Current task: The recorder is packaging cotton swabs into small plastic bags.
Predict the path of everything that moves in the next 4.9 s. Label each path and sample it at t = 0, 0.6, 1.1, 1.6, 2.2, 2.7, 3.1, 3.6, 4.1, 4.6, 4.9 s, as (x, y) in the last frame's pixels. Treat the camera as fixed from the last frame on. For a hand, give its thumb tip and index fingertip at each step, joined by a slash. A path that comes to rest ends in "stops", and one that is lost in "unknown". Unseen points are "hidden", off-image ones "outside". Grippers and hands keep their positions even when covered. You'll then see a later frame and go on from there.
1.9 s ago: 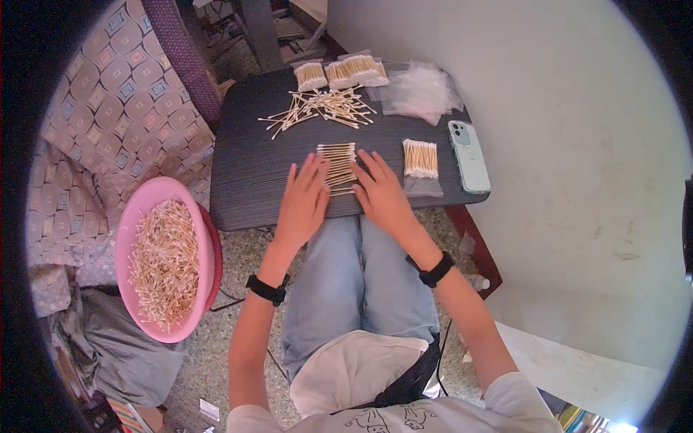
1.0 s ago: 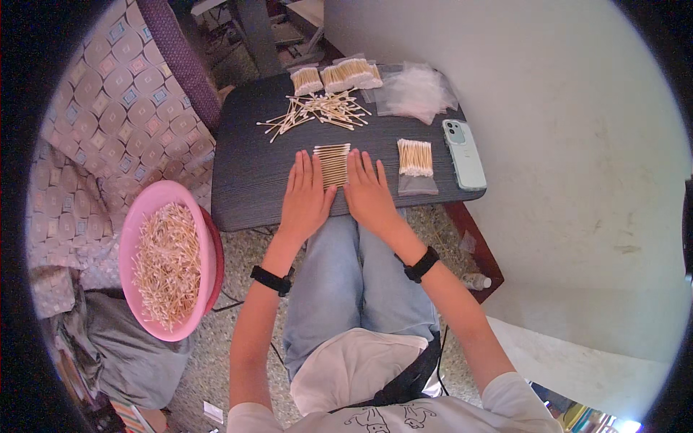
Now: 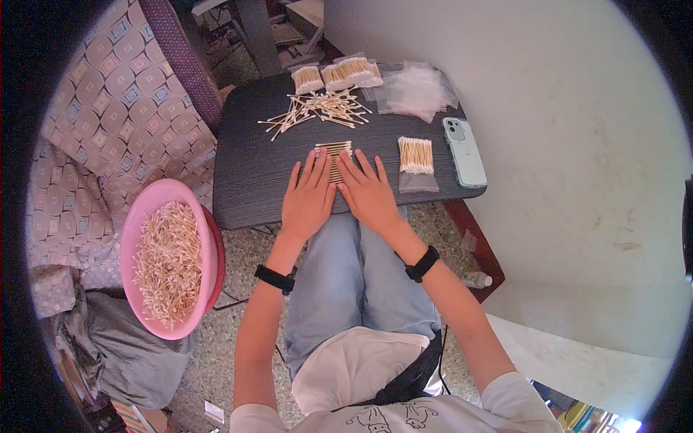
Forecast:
clear plastic bag of cotton swabs: (417, 159) (417, 159) (417, 159) (417, 159) (417, 159) (417, 159) (417, 159) (417, 159) (413, 174) stops
bunch of wooden cotton swabs: (335, 173) (334, 179) (334, 180) (333, 179) (363, 259) (371, 263) (413, 233) (418, 207) (420, 205) (420, 205) (419, 200)
left hand: (331, 185)/(326, 155) (329, 194)/(326, 167) (322, 191)/(329, 172) (324, 189)/(326, 179) (351, 265)/(359, 246) (361, 224)/(382, 217) (403, 209)/(402, 198) (406, 195)/(401, 189) (410, 203)/(407, 198) stops
right hand: (340, 186)/(340, 158) (346, 193)/(339, 170) (343, 189)/(341, 176) (341, 187)/(343, 182) (362, 264)/(367, 268) (375, 267)/(372, 269) (416, 241)/(412, 250) (423, 210)/(416, 222) (425, 212)/(416, 229) (426, 211)/(421, 225) (421, 203)/(414, 220)

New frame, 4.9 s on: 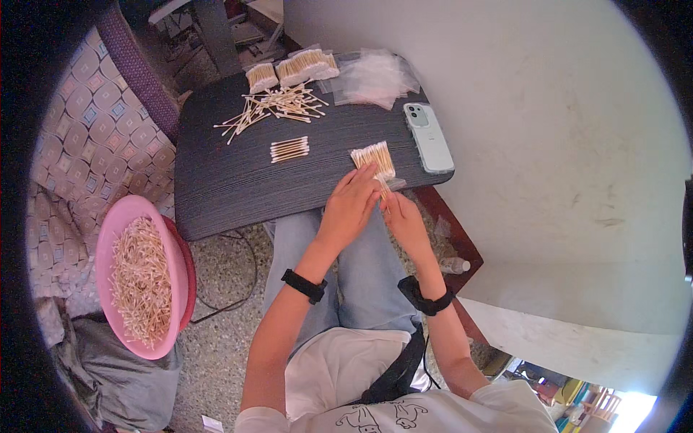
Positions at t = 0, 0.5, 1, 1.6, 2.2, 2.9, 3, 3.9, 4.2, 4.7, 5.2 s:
left hand: (377, 192)/(374, 188) (377, 201)/(380, 190) (379, 194)/(384, 172) (375, 191)/(379, 170) (374, 190)/(375, 176) (374, 189)/(369, 187) (375, 190)/(371, 186) (379, 196)/(380, 183) (378, 196)/(378, 184) (379, 195)/(382, 182) (380, 194)/(384, 175)
right hand: (387, 194)/(382, 211) (387, 187)/(384, 196) (391, 191)/(391, 193) (380, 191)/(383, 188) (380, 193)/(389, 182) (381, 190)/(388, 168) (386, 191)/(392, 169) (506, 299)/(512, 285) (521, 302)/(529, 289) (539, 309)/(550, 296) (553, 311)/(566, 302)

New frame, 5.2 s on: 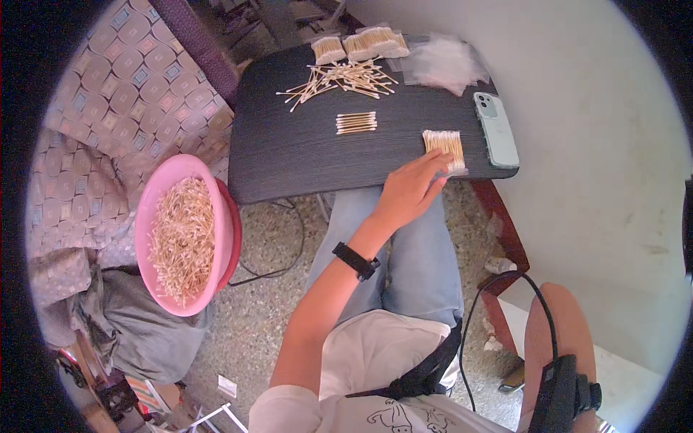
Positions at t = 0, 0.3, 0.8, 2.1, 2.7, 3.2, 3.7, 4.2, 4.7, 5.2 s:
left hand: (443, 180)/(448, 161) (442, 179)/(446, 165) (442, 180)/(445, 167) (441, 187)/(441, 160) (432, 188)/(438, 155) (428, 179)/(428, 152) (430, 179)/(430, 169) (440, 181)/(436, 174) stops
right hand: (594, 329)/(608, 322) (602, 331)/(618, 326) (616, 351)/(630, 349) (453, 190)/(468, 156) (442, 175)/(451, 155) (440, 171)/(451, 152) (440, 188)/(455, 191) (447, 200)/(448, 193) (444, 198)/(450, 180) (444, 183)/(454, 172)

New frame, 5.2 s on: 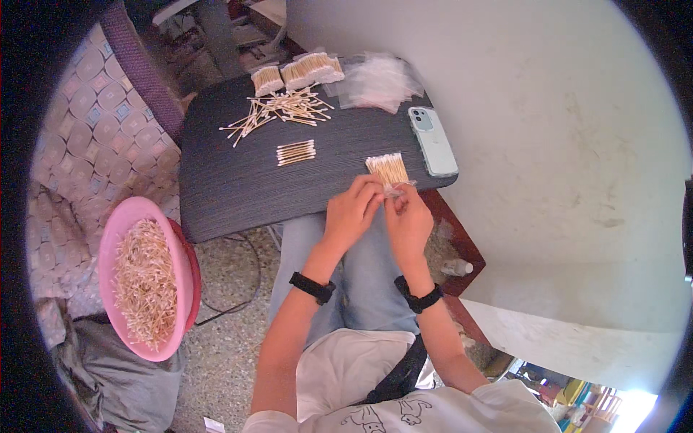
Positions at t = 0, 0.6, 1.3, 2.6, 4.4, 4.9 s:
clear plastic bag of cotton swabs: (389, 174) (390, 173) (392, 173) (392, 175) (373, 197) (370, 181)
left hand: (381, 197)/(378, 193) (369, 199)/(379, 189) (367, 206)/(384, 192) (375, 194)/(384, 172) (375, 207)/(367, 187) (363, 173)/(364, 168)
right hand: (388, 199)/(397, 188) (387, 197)/(392, 190) (390, 196)/(398, 189) (398, 189)/(422, 174) (388, 199)/(389, 190) (371, 171)/(369, 165)

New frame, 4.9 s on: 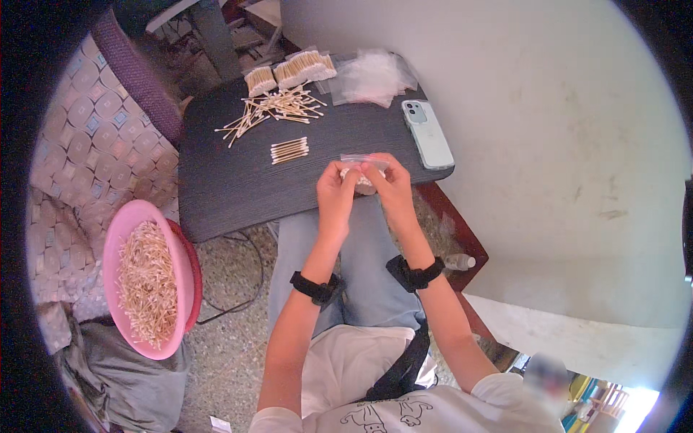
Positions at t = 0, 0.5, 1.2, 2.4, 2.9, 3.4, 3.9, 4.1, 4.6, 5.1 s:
clear plastic bag of cotton swabs: (364, 176) (364, 194) (373, 156) (373, 156) (373, 156) (373, 156) (373, 156) (373, 156) (373, 156) (354, 169)
bunch of wooden cotton swabs: (289, 150) (289, 150) (290, 150) (292, 178) (292, 184) (308, 220) (340, 249) (342, 248) (412, 156) (390, 194)
left hand: (356, 168)/(358, 164) (350, 159)/(351, 168) (281, 161)/(272, 137) (282, 189)/(287, 173) (284, 186)/(281, 182) (301, 224)/(298, 216) (341, 257)/(340, 241) (336, 247)/(341, 242) (327, 243)/(330, 231) (372, 215)/(365, 199)
right hand: (364, 166)/(363, 160) (374, 163)/(370, 164) (329, 182)/(323, 152) (303, 184)/(301, 178) (304, 188)/(303, 182) (321, 223)/(316, 213) (354, 245)/(343, 239) (357, 253)/(349, 242) (419, 165)/(415, 159) (399, 200)/(396, 195)

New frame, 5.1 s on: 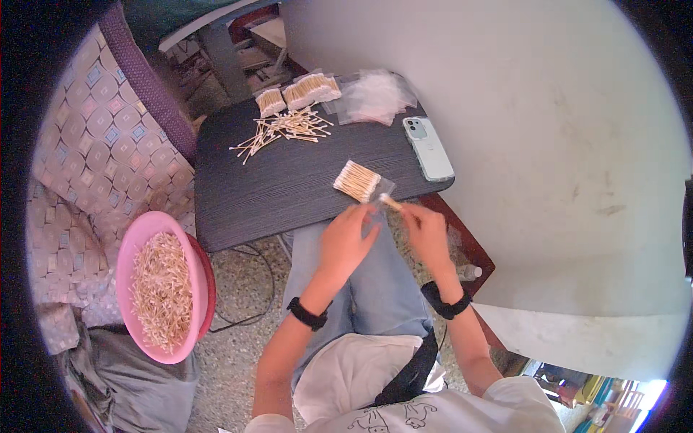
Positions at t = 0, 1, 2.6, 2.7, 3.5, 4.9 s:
bunch of wooden cotton swabs: (395, 206) (403, 212) (392, 216) (393, 215) (378, 210) (377, 206)
left hand: (379, 227)/(372, 211) (376, 211)/(374, 207) (380, 213)/(380, 208) (377, 213)/(378, 207) (357, 209)/(363, 186) (345, 210)/(359, 184)
right hand: (404, 211)/(401, 207) (410, 217)/(408, 214) (398, 219)/(398, 216) (397, 219)/(398, 215) (385, 215)/(379, 221) (383, 210)/(379, 220)

